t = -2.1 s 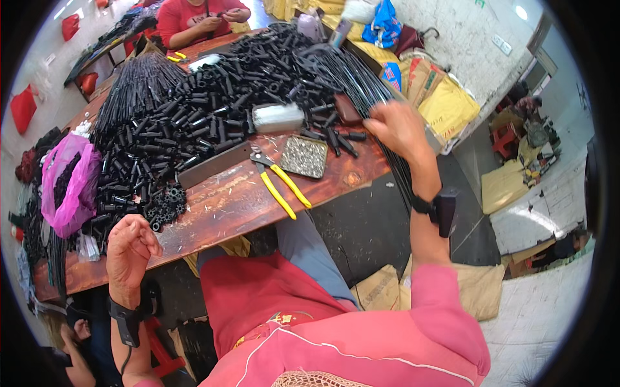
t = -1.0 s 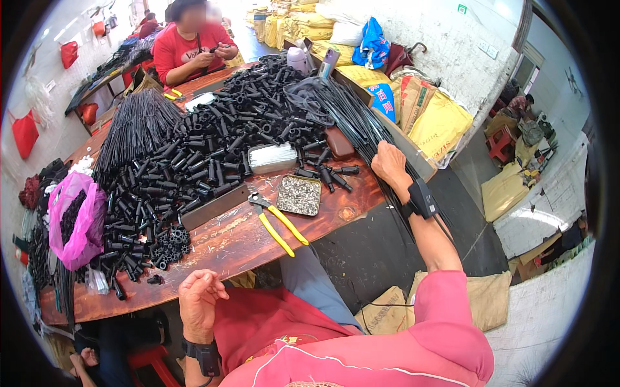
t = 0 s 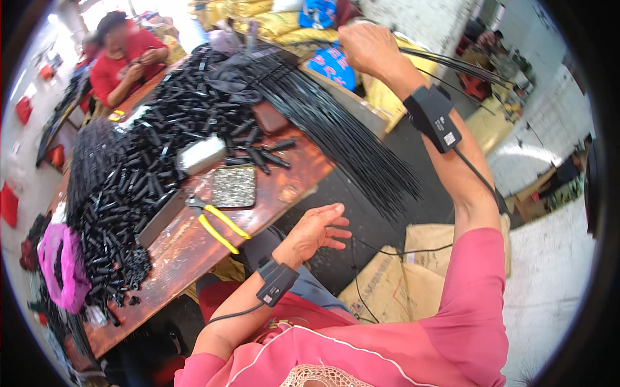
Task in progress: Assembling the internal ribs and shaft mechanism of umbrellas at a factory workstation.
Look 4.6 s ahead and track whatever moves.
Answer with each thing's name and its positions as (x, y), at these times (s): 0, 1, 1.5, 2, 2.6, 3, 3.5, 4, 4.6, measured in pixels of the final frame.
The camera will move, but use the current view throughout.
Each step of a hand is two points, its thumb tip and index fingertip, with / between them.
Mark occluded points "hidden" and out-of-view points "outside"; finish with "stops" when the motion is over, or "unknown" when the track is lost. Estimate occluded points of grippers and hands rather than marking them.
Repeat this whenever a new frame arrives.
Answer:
bundle of black umbrella ribs: (383, 46) (430, 180) (449, 227) (429, 203) (422, 83) (344, 61) (343, 108) (352, 101) (350, 98)
left hand: (341, 206)/(342, 209) (362, 195)/(360, 201) (323, 211)/(324, 208) (279, 246)/(289, 241) (227, 223)/(217, 205) (174, 193)/(172, 187) (172, 195)/(173, 185) (118, 214)/(118, 206) (181, 197)/(181, 179)
right hand: (346, 45)/(351, 44) (428, 177)/(420, 171) (444, 228)/(437, 219) (431, 203)/(423, 198) (439, 83)/(420, 94) (336, 38)/(331, 47) (357, 69)/(350, 91) (359, 63)/(349, 81) (357, 67)/(351, 88)

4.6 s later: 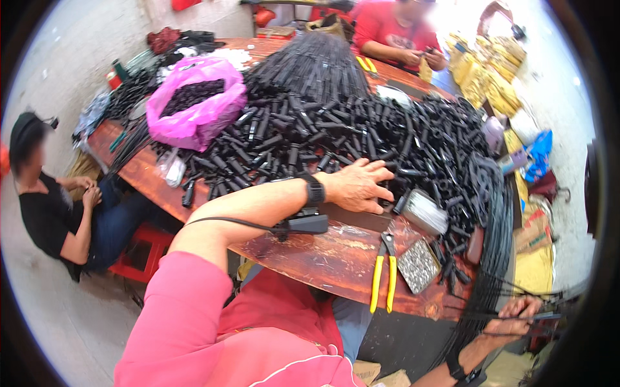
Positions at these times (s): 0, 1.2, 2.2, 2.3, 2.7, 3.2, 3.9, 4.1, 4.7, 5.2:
bundle of black umbrella ribs: (518, 312) (512, 312) (517, 305) (513, 290) (519, 280) (520, 275) (483, 286) (464, 321) (369, 301) (364, 300)
left hand: (376, 212)/(391, 201) (300, 257)/(271, 196) (283, 217)/(246, 173) (284, 217)/(245, 173) (310, 240)/(290, 195) (311, 225)/(313, 218) (286, 235)/(256, 182) (292, 226)/(271, 179) (263, 213)/(251, 181) (359, 294)/(378, 280)
right hand: (538, 303)/(525, 308) (541, 298)/(529, 303) (519, 288)/(510, 291) (519, 277)/(512, 279) (505, 320)/(500, 316) (498, 327)/(487, 329) (448, 351)/(440, 354) (431, 357)/(428, 360) (367, 335)/(359, 313) (348, 351)/(329, 336)

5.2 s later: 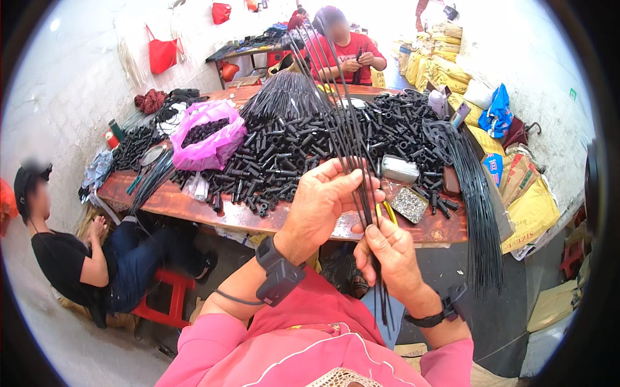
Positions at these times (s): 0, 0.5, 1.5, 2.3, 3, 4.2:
bundle of black umbrella ribs: (360, 179) (355, 159) (353, 156) (342, 158) (347, 163) (365, 196)
left hand: (354, 170)/(363, 166) (360, 155)/(366, 152) (364, 165)/(368, 142) (355, 170)/(366, 148) (356, 159)/(368, 141) (381, 168)/(384, 156)
right hand: (371, 227)/(354, 231) (368, 204)/(359, 212) (409, 181)/(407, 192) (407, 178)/(401, 193) (454, 212)/(456, 216) (373, 235)/(386, 227)

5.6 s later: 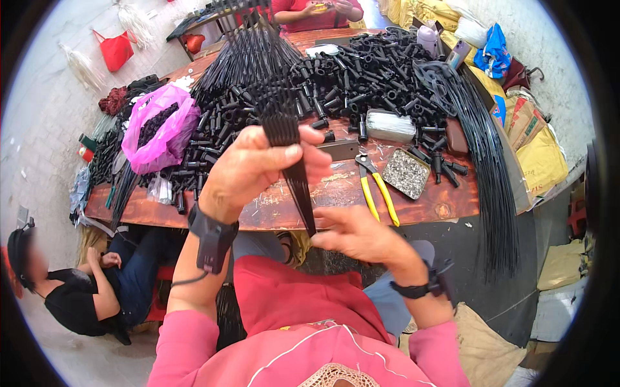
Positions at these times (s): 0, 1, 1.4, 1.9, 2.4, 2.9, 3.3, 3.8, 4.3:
bundle of black umbrella ribs: (288, 150) (140, 178) (231, 140) (301, 121) (302, 192) (310, 196) stops
left hand: (296, 149)/(314, 134) (165, 213)/(193, 201) (223, 116)/(256, 95) (302, 97)/(323, 92) (319, 234)/(330, 229) (278, 233)/(282, 212) (316, 186)/(318, 133) (319, 159)/(334, 158) (315, 172)/(324, 169)
right hand: (319, 230)/(317, 226) (230, 93)/(236, 78) (301, 174)/(299, 185) (309, 197)/(303, 192) (313, 251)/(314, 249) (319, 241)/(314, 231) (320, 247)/(325, 247) (339, 261)/(336, 249) (406, 123)/(404, 120)

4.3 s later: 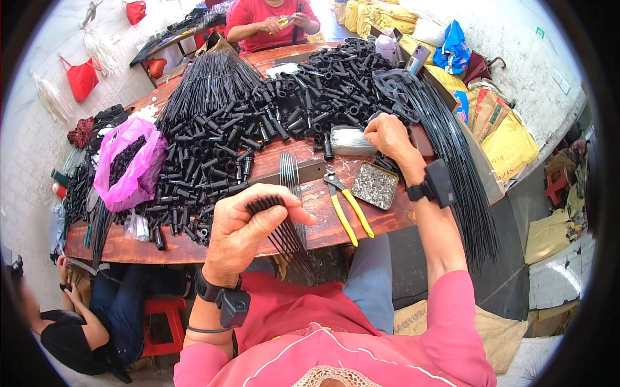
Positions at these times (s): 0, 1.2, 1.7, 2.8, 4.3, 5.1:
thin silver wire: hidden (286, 176) (283, 176) (293, 176) (270, 184) (267, 183)
left hand: (285, 207)/(294, 202) (281, 194)/(294, 184) (281, 192)/(295, 180) (291, 195)/(305, 182) (294, 199)/(309, 190) (288, 193)/(310, 197)
right hand: (370, 137)/(368, 135) (338, 193)/(304, 169) (339, 190)/(296, 174) (327, 181)/(298, 174) (310, 182)/(272, 171) (311, 181)/(275, 176)

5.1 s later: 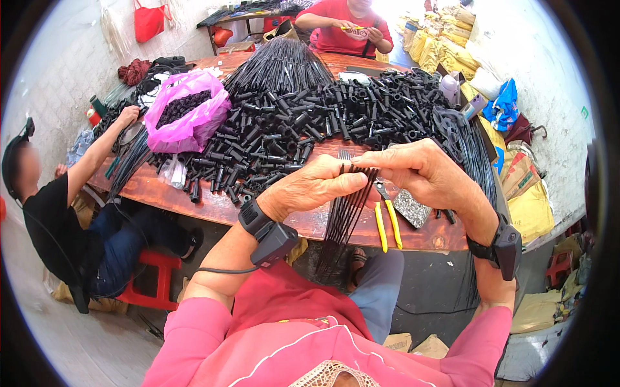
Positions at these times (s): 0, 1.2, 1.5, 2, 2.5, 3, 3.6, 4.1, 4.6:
bundle of black umbrella ribs: (347, 211) (342, 204) (342, 205) (329, 212) (319, 252) (325, 243) (324, 235) hidden hidden
thin silver wire: (353, 165) (363, 169) (353, 163) (319, 197) (318, 260) (316, 313) (310, 267) hidden hidden
thin silver wire: hidden hidden hidden hidden hidden hidden (407, 152) (343, 162) (337, 163)
left hand: (365, 180)/(375, 191) (362, 179)/(371, 181) (365, 182)/(372, 179) (344, 214)/(354, 183) (342, 202)/(342, 173) (346, 208)/(343, 172) (345, 214)/(344, 178) unknown
right hand: (389, 175)/(363, 161) (392, 179)/(390, 155) (321, 232)/(324, 206) (313, 240)/(315, 224) (313, 277)/(317, 266) (412, 157)/(410, 155) (415, 152)/(414, 152) (358, 168)/(349, 158) (356, 168)/(345, 160)

